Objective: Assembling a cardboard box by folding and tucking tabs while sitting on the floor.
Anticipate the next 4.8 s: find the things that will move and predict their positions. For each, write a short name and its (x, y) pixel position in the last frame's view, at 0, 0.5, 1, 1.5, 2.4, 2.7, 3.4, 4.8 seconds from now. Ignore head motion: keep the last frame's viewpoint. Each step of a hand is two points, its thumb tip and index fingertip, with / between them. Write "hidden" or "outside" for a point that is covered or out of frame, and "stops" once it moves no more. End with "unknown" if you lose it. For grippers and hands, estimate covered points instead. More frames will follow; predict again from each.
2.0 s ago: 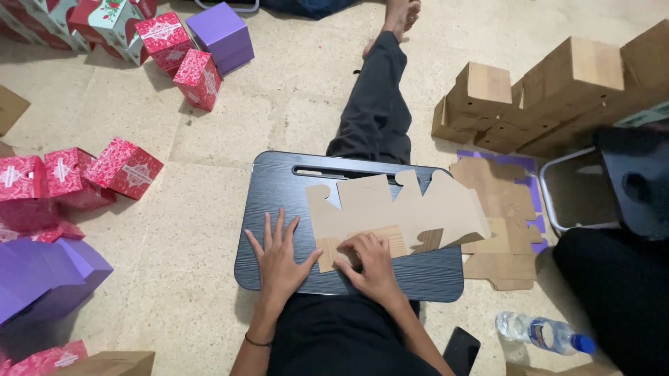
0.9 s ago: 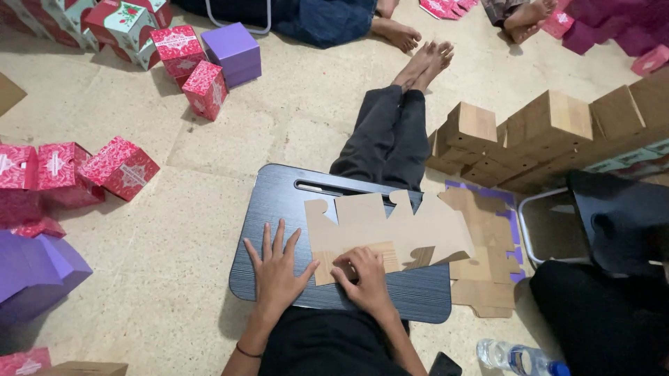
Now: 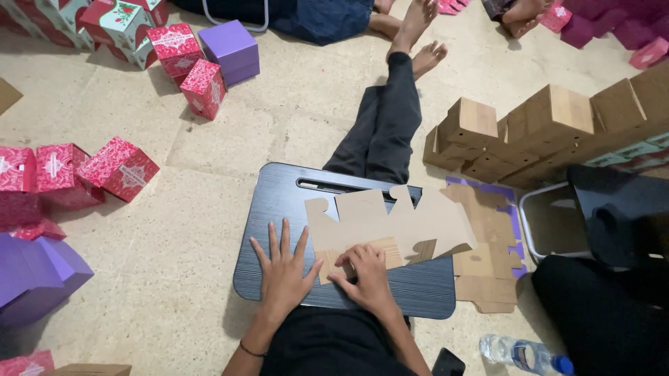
brown wood-grain cardboard box: (385, 227) (387, 228) (388, 229) (372, 233) (343, 225) (316, 215) (328, 218) (296, 251)
left hand: (322, 261)/(306, 226) (323, 260)/(308, 225) (324, 258)/(309, 224) (311, 246)/(290, 213) (274, 250)/(259, 251) (297, 259)/(292, 263) (364, 306)/(365, 278) (365, 272)/(357, 265)
right hand: (328, 274)/(338, 265) (332, 270)/(340, 266) (321, 276)/(337, 264) (313, 306)/(323, 292) (337, 295)/(346, 293) (378, 279)/(380, 280) (367, 282)/(359, 272) (368, 272)/(388, 257)

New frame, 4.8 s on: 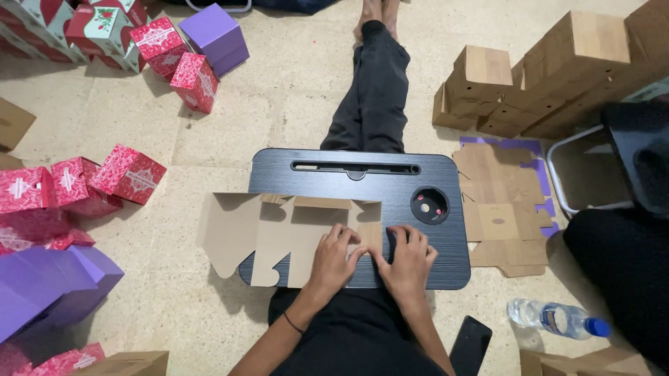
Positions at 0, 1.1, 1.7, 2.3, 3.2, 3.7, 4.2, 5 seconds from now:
brown wood-grain cardboard box: (295, 235) (295, 235) (310, 224) (311, 223) (314, 235) (314, 236) (313, 235) (321, 236)
left hand: (366, 249)/(358, 242) (346, 278)/(347, 252) (351, 288)/(358, 243) (354, 269)/(357, 255) (349, 249)/(321, 217) (341, 246)/(320, 216) (326, 244)/(318, 218) (291, 264)/(309, 245)
right hand: (370, 248)/(390, 231) (382, 252)/(395, 230) (370, 251)/(365, 242) (368, 268)/(357, 255) (355, 246)/(378, 219) (355, 247)/(376, 220) (364, 245)/(370, 234) (374, 250)/(381, 237)

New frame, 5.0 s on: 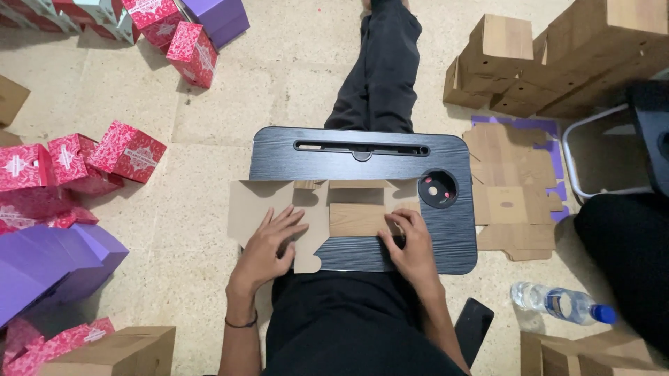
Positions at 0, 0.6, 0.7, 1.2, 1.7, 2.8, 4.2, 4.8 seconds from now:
brown wood-grain cardboard box: (324, 217) (359, 208) (359, 207) (360, 205) (361, 202) (360, 203) (391, 200) (390, 200)
left hand: (293, 246)/(311, 226) (341, 265)/(349, 226) (344, 274)/(349, 226) (344, 243)/(345, 229) (339, 218)/(337, 201) (295, 257)/(310, 221) (346, 218)/(305, 183) (319, 218)/(295, 185)
right hand: (379, 232)/(386, 218) (395, 230)/(388, 218) (386, 232)/(375, 223) (358, 245)/(356, 233) (355, 225)/(363, 209) (349, 224)/(362, 209) (346, 222)/(359, 218) (350, 223)/(354, 220)

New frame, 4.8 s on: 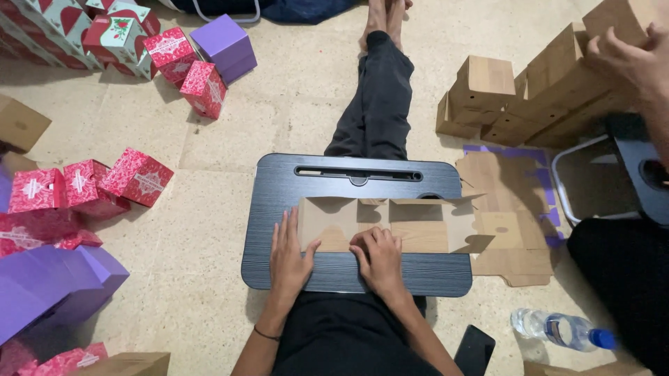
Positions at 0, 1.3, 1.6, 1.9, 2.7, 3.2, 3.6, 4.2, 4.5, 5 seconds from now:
brown wood-grain cardboard box: (387, 225) (389, 226) (389, 225) (388, 227) (335, 216) (330, 213) (329, 213) (324, 219) stops
left hand: (319, 242)/(296, 209) (312, 244)/(310, 203) (314, 248)/(310, 203) (318, 243)/(313, 218) (294, 242)/(293, 233) (340, 243)/(325, 216) (343, 235)/(345, 233) (343, 239)/(346, 240) (346, 238)/(347, 246) (345, 237)/(345, 248)
right hand: (349, 247)/(353, 244) (357, 251)/(342, 245) (357, 251)/(343, 245) (419, 261)/(410, 252) (420, 241)/(423, 240) (419, 243)/(413, 244) (409, 241)/(406, 240) (394, 238)/(391, 231) (392, 240)/(389, 232) (389, 240)/(386, 233)

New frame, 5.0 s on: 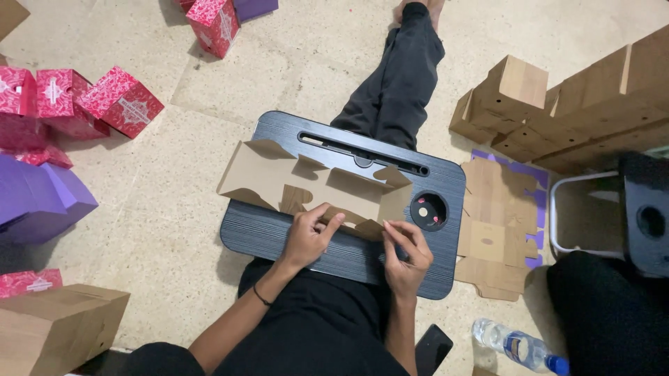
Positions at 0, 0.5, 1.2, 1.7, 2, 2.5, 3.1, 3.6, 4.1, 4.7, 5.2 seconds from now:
brown wood-grain cardboard box: (319, 190) (318, 189) (332, 189) (325, 194) (322, 188) (340, 177) (366, 176) (374, 177) (384, 185) (394, 190) (396, 193)
left hand: (340, 216)/(336, 228) (343, 219)/(342, 224) (308, 204)/(304, 181) (329, 222)/(319, 214) (328, 226)/(326, 215) (336, 229)/(338, 210) (344, 237)/(341, 222) (322, 228)/(335, 218) (335, 214)/(333, 216) stops
right hand: (384, 230)/(384, 222) (378, 230)/(376, 224) (404, 233)/(401, 229) (380, 228)/(374, 225) (372, 228)/(366, 226) (358, 234)/(354, 228) (368, 255)/(361, 249) (381, 210)/(369, 205) (402, 218)/(393, 213) (398, 231)/(401, 228) (386, 231)/(390, 227)

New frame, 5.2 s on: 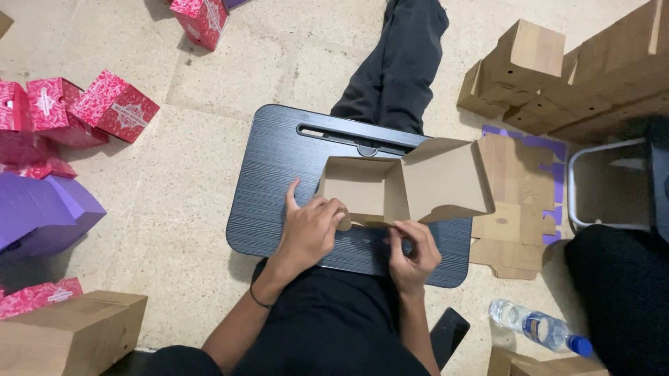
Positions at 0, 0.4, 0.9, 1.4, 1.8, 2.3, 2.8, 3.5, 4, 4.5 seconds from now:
brown wood-grain cardboard box: (402, 186) (403, 188) (402, 189) (399, 196) (404, 198) (401, 198) (384, 182) (365, 176) (369, 184) (373, 207)
left hand: (341, 213)/(343, 215) (349, 217)/(351, 216) (355, 221)/(355, 220) (359, 226)/(358, 227) (353, 224)/(355, 225) (358, 229)/(353, 229) (367, 249)/(367, 232) (302, 161)/(310, 148) (345, 157)/(336, 139) (336, 221)/(350, 212)
right hand: (394, 226)/(399, 222) (387, 225)/(385, 220) (384, 228)/(380, 221) (376, 233)/(365, 230) (388, 232)/(376, 229) (380, 232)/(369, 230) (388, 225)/(371, 225) (436, 185)/(431, 166) (400, 151)/(393, 133) (419, 207)/(401, 190)

